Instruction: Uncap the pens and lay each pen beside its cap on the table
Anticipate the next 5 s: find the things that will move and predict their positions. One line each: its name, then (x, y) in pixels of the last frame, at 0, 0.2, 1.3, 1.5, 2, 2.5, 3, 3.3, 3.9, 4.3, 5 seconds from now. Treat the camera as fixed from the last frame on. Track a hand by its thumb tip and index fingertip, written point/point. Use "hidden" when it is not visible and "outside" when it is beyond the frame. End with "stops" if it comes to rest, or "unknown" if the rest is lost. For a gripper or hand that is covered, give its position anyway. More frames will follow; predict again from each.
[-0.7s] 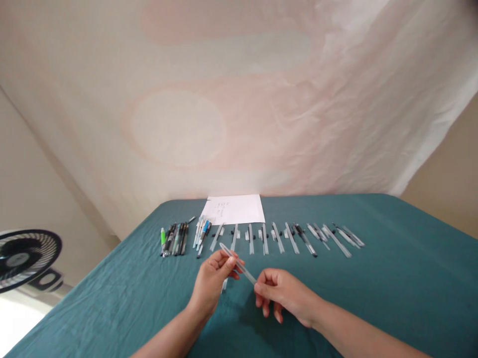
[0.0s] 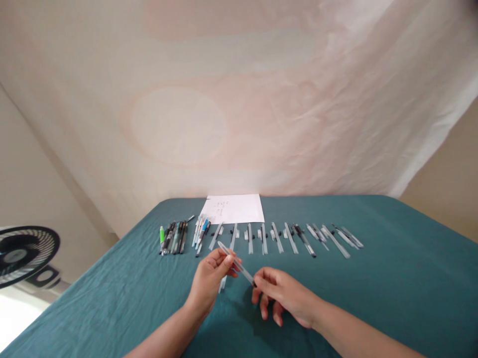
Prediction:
clear pen barrel: (236, 263) (236, 263) (210, 244) (218, 250) (242, 291) (247, 297) (232, 293) (225, 295) stops
thin black ink refill: hidden hidden (241, 274) (246, 267) (245, 293) (238, 295) (231, 296) (228, 297) (225, 293) stops
left hand: (233, 256)/(235, 256) (234, 257)/(236, 257) (209, 241)/(211, 243) (217, 244)/(218, 246) (247, 276)/(243, 285) (260, 319)/(263, 313) (245, 308)/(247, 296) (238, 290)/(240, 283) (207, 247)/(209, 248) stops
right hand: (256, 279)/(254, 288) (256, 282)/(253, 295) (255, 296)/(259, 304) (256, 285)/(258, 296) (255, 300)/(255, 312) (266, 274)/(261, 276) (262, 283)/(261, 283) (262, 285)/(257, 285) (231, 289)/(232, 286) stops

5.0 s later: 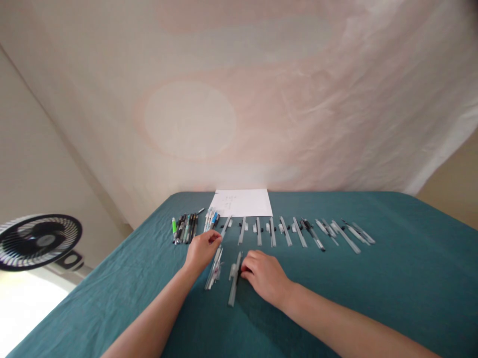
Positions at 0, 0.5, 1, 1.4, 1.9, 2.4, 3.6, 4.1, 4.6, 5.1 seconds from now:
clear pen with black grip: hidden hidden hidden hidden (270, 254) (199, 221) hidden (208, 227) stops
teal patterned pen: hidden hidden hidden hidden hidden hidden (232, 222) (289, 265) (274, 260) (286, 272)
left hand: (221, 238)/(221, 240) (221, 240)/(223, 241) (191, 226)/(190, 228) (200, 225)/(197, 227) (272, 250)/(269, 253) (204, 221)/(202, 222) (231, 223)/(231, 231) (281, 277)/(283, 282) (261, 257)/(259, 252) (257, 269)/(268, 260)
right hand: (243, 274)/(245, 275) (245, 274)/(247, 275) (287, 267)/(284, 272) (289, 267)/(286, 271) (289, 265)/(281, 275) (288, 267)/(285, 276) (287, 266)/(284, 276) (295, 260)/(292, 260) (296, 271)/(288, 275) (306, 277)/(307, 292)

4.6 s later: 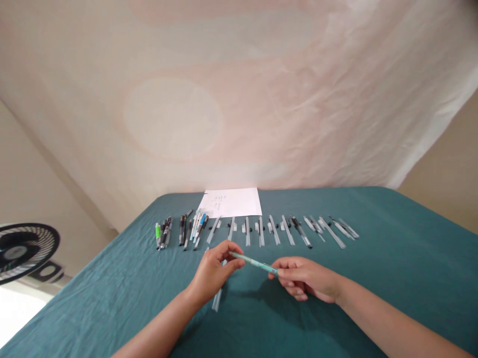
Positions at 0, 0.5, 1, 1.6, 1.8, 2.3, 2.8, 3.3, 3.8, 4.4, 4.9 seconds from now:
teal patterned pen: (258, 264) (269, 275) (266, 272) (264, 260) (264, 260) (264, 265) (262, 265) (263, 266) (265, 272) (268, 266) (271, 263)
left hand: (244, 261)/(243, 256) (239, 274)/(251, 264) (236, 267)/(246, 263) (241, 266)/(245, 259) (238, 265)/(243, 260) (239, 261)/(243, 256) (243, 263)/(248, 257) (244, 266)/(250, 263) (241, 256)/(242, 264) (245, 267)/(250, 265) (242, 263)/(247, 261)
right hand: (279, 274)/(272, 278) (289, 280)/(290, 295) (284, 277)/(288, 290) (286, 257)/(292, 271) (284, 258)/(291, 273) (279, 264)/(279, 278) (278, 266)/(278, 276) (276, 267)/(278, 274) (275, 281)/(277, 279) (275, 271)/(272, 274) (278, 267)/(271, 266)

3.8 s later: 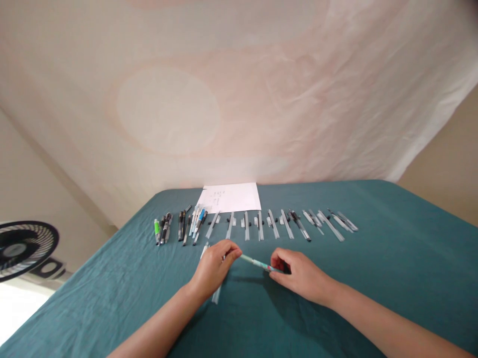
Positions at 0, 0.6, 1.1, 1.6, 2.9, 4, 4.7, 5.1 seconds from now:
teal patterned pen: (263, 266) (267, 260) (269, 257) (277, 264) (272, 263) (249, 273) (246, 273) (245, 272)
white ink refill: hidden hidden (250, 256) (254, 260) (244, 257) hidden (244, 272) (243, 269)
left hand: (240, 251)/(241, 258) (243, 261)/(248, 259) (240, 257)/(246, 256) (239, 255)/(244, 255) (259, 295)/(260, 294) unknown
right hand: (274, 275)/(276, 272) (273, 265)/(271, 268) (276, 261)/(269, 260) (275, 266)/(272, 265) (276, 269)/(273, 263) (262, 290)/(249, 282) (261, 289)/(245, 285) (261, 290)/(244, 286)

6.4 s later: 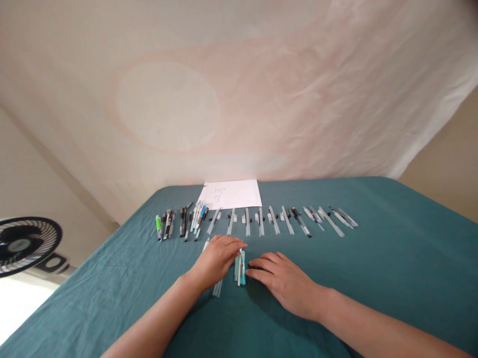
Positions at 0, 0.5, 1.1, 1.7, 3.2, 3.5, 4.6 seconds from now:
black and clear pen: (168, 224) (168, 224) (184, 205) (264, 253) (264, 251) (264, 253) (268, 256)
left hand: (238, 252)/(248, 248) (172, 216)/(169, 219) (187, 213)/(184, 216) (243, 257)/(251, 249) (239, 252)/(242, 247) (241, 256)/(242, 258) (246, 258)/(241, 269)
right hand: (263, 281)/(247, 275) (271, 271)/(260, 271) (271, 267)/(260, 264) (278, 258)/(278, 271) (282, 252)/(285, 265) (282, 253)/(285, 267) (278, 259)/(274, 259)

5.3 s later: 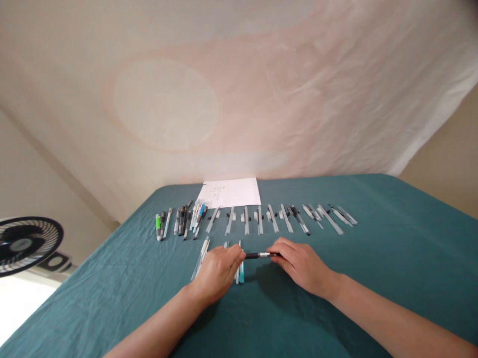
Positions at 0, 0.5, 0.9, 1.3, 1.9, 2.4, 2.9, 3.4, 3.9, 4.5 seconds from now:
black and clear pen: (266, 255) (271, 250) (274, 245) (277, 244) (279, 243) (279, 246) (275, 257) (275, 257) (280, 246) (280, 264)
black pen grip section: hidden (243, 245) (237, 238) (247, 250) (243, 243) (258, 266) stops
clear refill with black ink: hidden hidden hidden hidden hidden hidden hidden (247, 236) (263, 264) (264, 269)
left hand: (243, 256)/(239, 265) (236, 244)/(238, 245) (231, 240)/(234, 237) (238, 247)/(243, 246) (237, 244)/(241, 242) (258, 262)/(263, 261) (252, 243)/(257, 239) (232, 226)/(236, 228) (253, 235)/(257, 241) (254, 248)/(260, 249)
right hand: (276, 258)/(269, 257) (280, 255)/(275, 252) (283, 251)/(278, 248) (285, 250)/(279, 246) (284, 251)/(279, 249) (280, 250)/(283, 257) (277, 260)/(282, 269) (279, 261)/(287, 270) (281, 249)/(287, 259) (279, 259)/(291, 271)

